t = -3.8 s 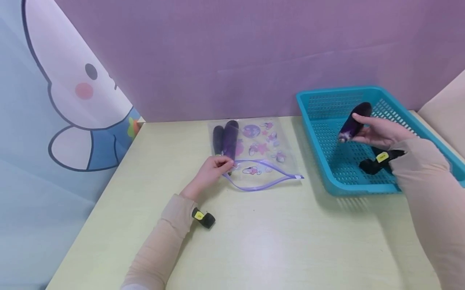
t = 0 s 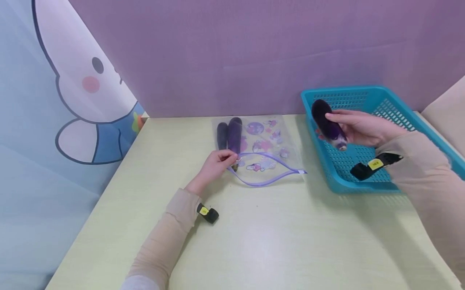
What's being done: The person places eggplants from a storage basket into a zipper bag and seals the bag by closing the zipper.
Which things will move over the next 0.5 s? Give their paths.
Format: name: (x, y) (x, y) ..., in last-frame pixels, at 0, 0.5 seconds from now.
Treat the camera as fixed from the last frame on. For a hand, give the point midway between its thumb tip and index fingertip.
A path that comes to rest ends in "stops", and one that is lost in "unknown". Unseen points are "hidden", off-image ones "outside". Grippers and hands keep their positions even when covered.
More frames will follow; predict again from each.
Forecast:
purple eggplant with pale stem: (328, 124) (316, 131)
right hand: (323, 115) (311, 119)

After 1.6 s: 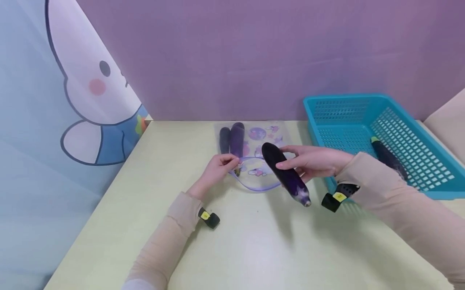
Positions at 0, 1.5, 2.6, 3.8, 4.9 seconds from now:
purple eggplant with pale stem: (286, 173) (258, 178) (258, 159) (254, 147) (251, 143)
right hand: (277, 156) (255, 166) (253, 156) (250, 143) (250, 147)

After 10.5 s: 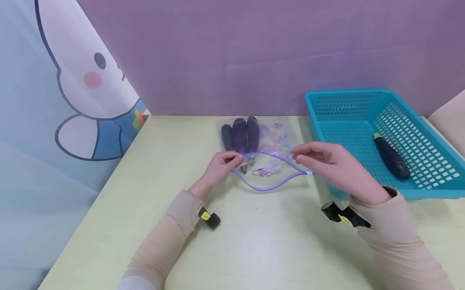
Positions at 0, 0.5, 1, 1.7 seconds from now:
right hand: (293, 155) (320, 143) (343, 125) (364, 113)

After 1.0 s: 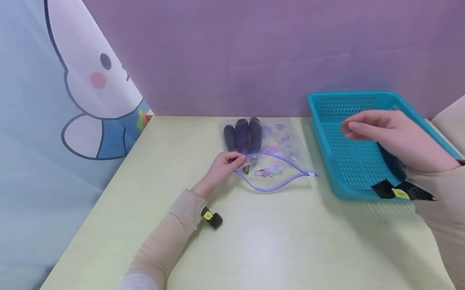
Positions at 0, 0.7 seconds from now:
right hand: (346, 126) (367, 114)

